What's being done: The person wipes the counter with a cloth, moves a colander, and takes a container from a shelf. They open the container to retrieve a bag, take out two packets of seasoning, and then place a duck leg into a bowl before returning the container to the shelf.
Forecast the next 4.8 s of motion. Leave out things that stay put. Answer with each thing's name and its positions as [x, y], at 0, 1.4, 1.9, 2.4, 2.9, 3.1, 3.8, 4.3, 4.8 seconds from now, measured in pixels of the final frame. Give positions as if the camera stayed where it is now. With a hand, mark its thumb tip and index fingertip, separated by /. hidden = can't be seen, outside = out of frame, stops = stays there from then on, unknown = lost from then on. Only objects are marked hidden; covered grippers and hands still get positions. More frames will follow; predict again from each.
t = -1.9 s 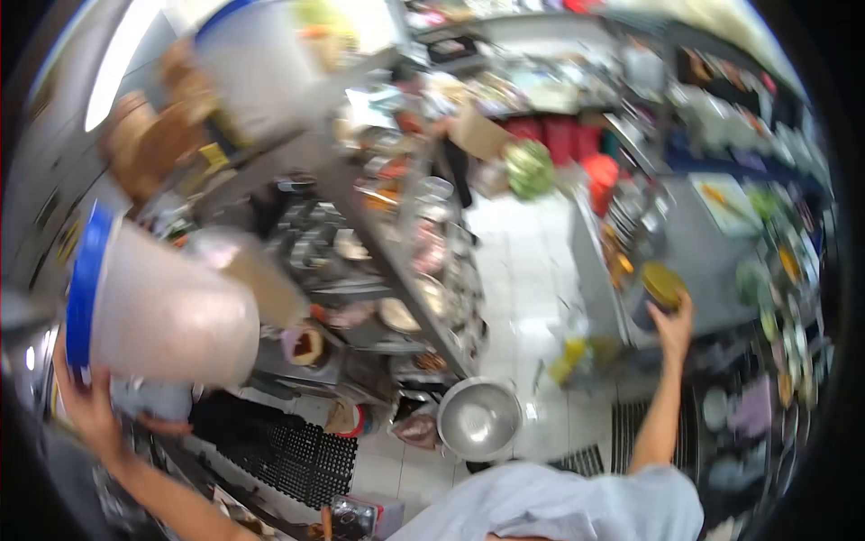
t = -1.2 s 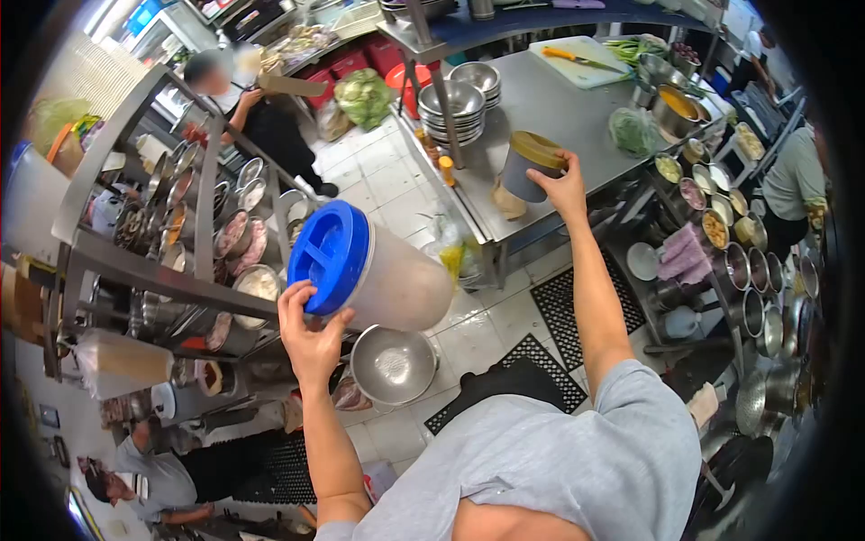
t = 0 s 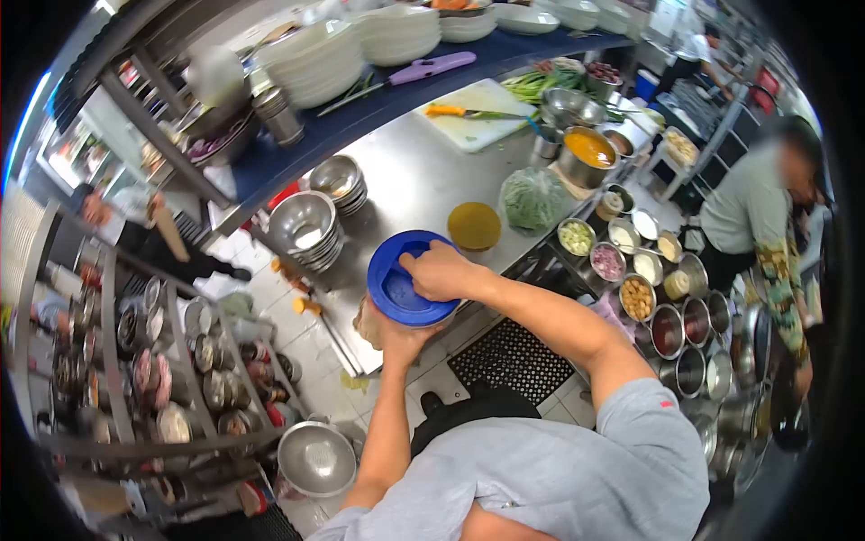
large translucent plastic container: [406, 308] [419, 286] [422, 286] [416, 287] [406, 262] stops
round blue lid: [414, 277] [473, 210] stops
large plastic bag of brown powder: hidden [406, 299] [398, 274] [368, 208] [395, 176] [425, 155] [443, 139] [425, 140] [438, 134]
yellow-green seasoning packet: hidden hidden hidden [406, 295] [406, 295] [406, 295] [389, 278] hidden hidden
left hand: [441, 327]/[376, 287] [411, 324]/[376, 309] [415, 314]/[382, 302] [410, 313]/[377, 302] [384, 292]/[359, 280] [412, 283]/[413, 272] [382, 262]/[389, 255] [421, 291]/[420, 293] [413, 286]/[410, 279]
right hand: [419, 282]/[411, 269] [411, 308]/[392, 299] [413, 266]/[394, 257] [388, 194]/[345, 171] [416, 149]/[386, 129] [450, 130]/[415, 108] [474, 112]/[438, 90] [453, 120]/[420, 102] [467, 124]/[440, 109]

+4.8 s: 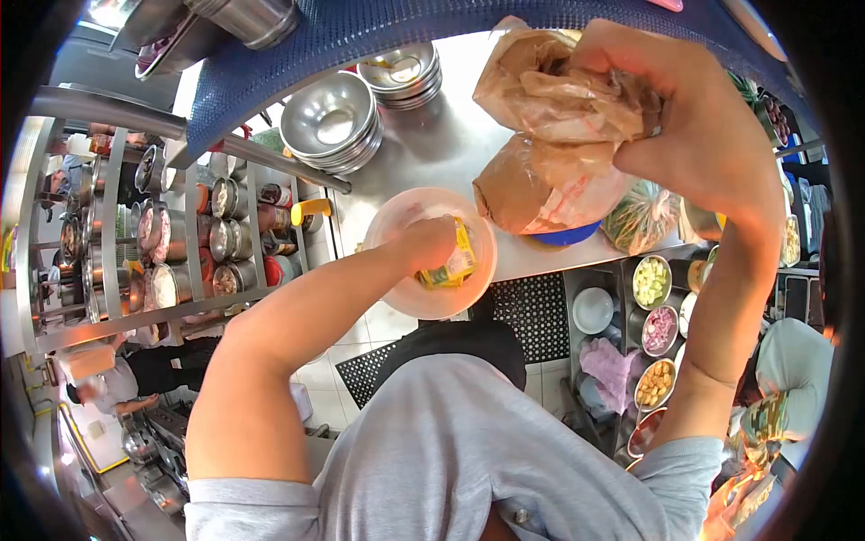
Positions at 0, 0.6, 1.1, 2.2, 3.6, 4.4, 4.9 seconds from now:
large plastic bag of brown powder: [557, 135] [602, 154] [606, 152] [567, 133] [376, 200] [266, 359] [267, 331]
yellow-green seasoning packet: [450, 260] [445, 243] [450, 256] [436, 233] stops
left hand: [439, 246]/[441, 231] [442, 225]/[443, 217] [449, 231]/[447, 231] [433, 215]/[433, 209] [312, 250]/[305, 251] [287, 393]/[290, 394] [258, 337]/[264, 349]
right hand: [630, 152]/[591, 84] [666, 165]/[655, 109] [662, 155]/[646, 100] [627, 137]/[609, 78] [459, 167]/[404, 105] [269, 361]/[257, 350] [263, 341]/[253, 331]

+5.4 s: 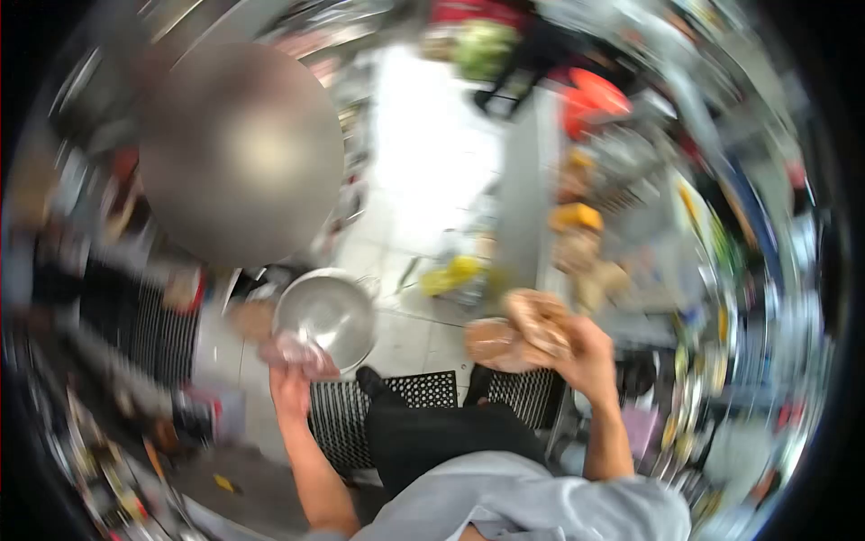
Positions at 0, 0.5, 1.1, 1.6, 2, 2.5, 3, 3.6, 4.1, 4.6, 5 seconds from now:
large plastic bag of brown powder: [520, 334] [700, 368] [754, 283] [734, 247] [702, 267] [674, 277] stops
small plastic bag of red spice: [577, 250] [577, 248] [576, 246] [570, 246] [602, 236] [619, 243] [586, 327] [493, 383] [521, 306] [519, 315] [455, 360]
small plastic bag of dark spice: [300, 354] [692, 265] [667, 275] [667, 275] hidden hidden hidden hidden hidden hidden hidden
left hand: [301, 361]/[295, 340] [713, 277]/[724, 254] [595, 263]/[585, 255] [594, 243]/[584, 233] [631, 231]/[620, 233] [661, 250]/[657, 237] [619, 308]/[618, 308] [516, 383]/[504, 372] [561, 311]/[547, 301] [566, 304]/[556, 298] [480, 358]/[474, 353]
right hand: [547, 351]/[559, 326] [707, 384]/[718, 368] [768, 300]/[773, 281] [754, 260]/[758, 242] [713, 278]/[717, 259] [680, 291]/[670, 259] [635, 321]/[630, 302] [590, 352]/[585, 349] [570, 339]/[573, 316] [585, 319]/[573, 313] [630, 201]/[629, 192]

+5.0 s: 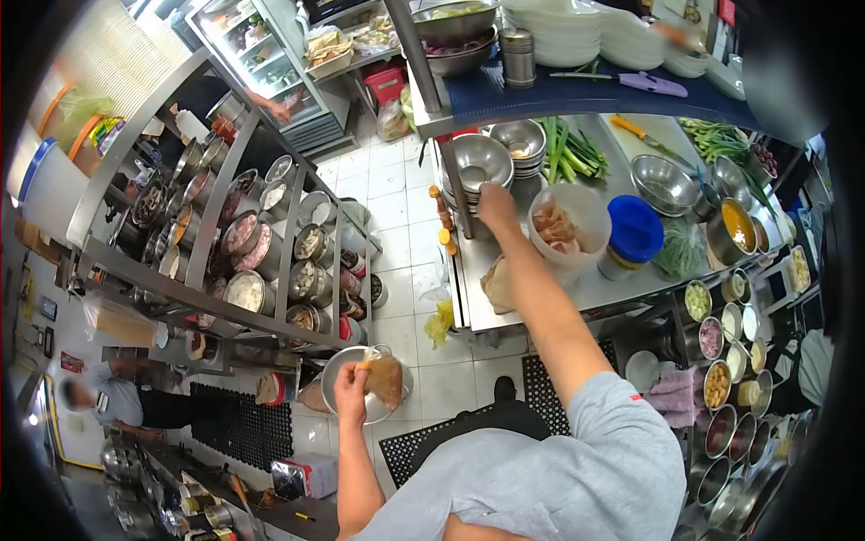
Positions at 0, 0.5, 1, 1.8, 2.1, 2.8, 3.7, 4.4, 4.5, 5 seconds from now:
small plastic bag of red spice: [384, 379] [373, 394] [482, 428] outside outside outside outside outside outside outside
small steel bowl: [477, 162] [496, 154] [587, 507] outside stops
left hand: [365, 370]/[363, 367] [355, 380]/[355, 380] [486, 416]/[485, 410] outside outside outside outside outside outside outside
right hand: [482, 196]/[482, 188] [511, 181]/[493, 181] [549, 517]/[554, 517] outside outside outside outside outside outside outside

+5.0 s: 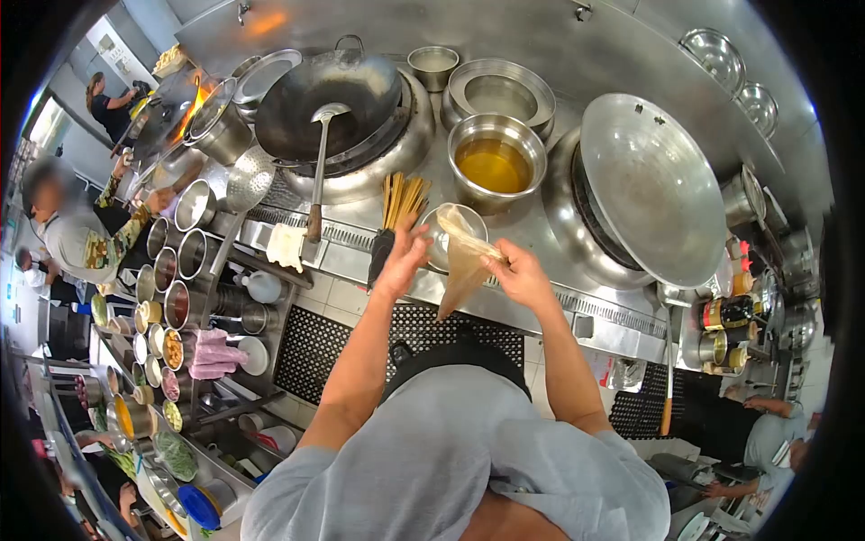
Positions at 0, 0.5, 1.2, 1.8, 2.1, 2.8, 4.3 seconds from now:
small plastic bag of red spice: [464, 264] [480, 263] [472, 252] [480, 248] [479, 251] [491, 256] [307, 301]
left hand: [427, 238]/[424, 219] [454, 263]/[510, 264] [465, 246]/[497, 246] [485, 240]/[516, 241] [490, 249]/[517, 251] [487, 253]/[479, 225] [364, 307]/[343, 284]
right hand: [486, 260]/[494, 261] [466, 209]/[473, 204] [452, 209]/[456, 206] [461, 210]/[463, 203] [467, 213]/[470, 205] [529, 256]/[526, 248] [284, 284]/[272, 276]

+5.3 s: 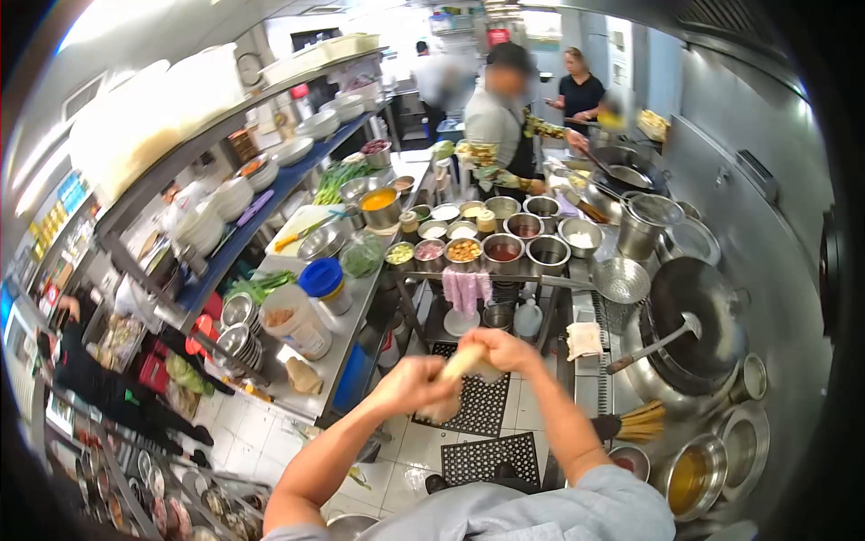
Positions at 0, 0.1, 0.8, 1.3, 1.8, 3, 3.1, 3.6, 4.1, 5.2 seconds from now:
large translucent plastic container: [296, 322] [296, 322] [296, 322] [296, 322] [296, 322] [292, 308] [290, 317] [285, 307] [286, 326] [305, 316]
round blue lid: [320, 277] [320, 277] [320, 277] [320, 277] [320, 277] [319, 280] [323, 287] [286, 290] [287, 314] [314, 318]
small plastic bag of red spice: [462, 368] [448, 364] [406, 402] [394, 411] [363, 402] [287, 293] [292, 301] hidden hidden hidden
left hand: [453, 382]/[446, 380] [447, 348]/[444, 352] [409, 400]/[413, 399] [383, 412]/[384, 410] [349, 395]/[352, 391] [281, 298]/[275, 290] [283, 309]/[282, 303] [251, 307]/[245, 303] [304, 325]/[262, 323] [334, 322]/[289, 325]
right hand: [460, 370]/[455, 363] [429, 370]/[428, 362] [407, 401]/[419, 405] [390, 405]/[387, 392] [354, 390]/[359, 389] [310, 265]/[303, 261] [321, 274]/[312, 272] [279, 277]/[275, 276] [272, 310]/[271, 309] [300, 312]/[297, 314]

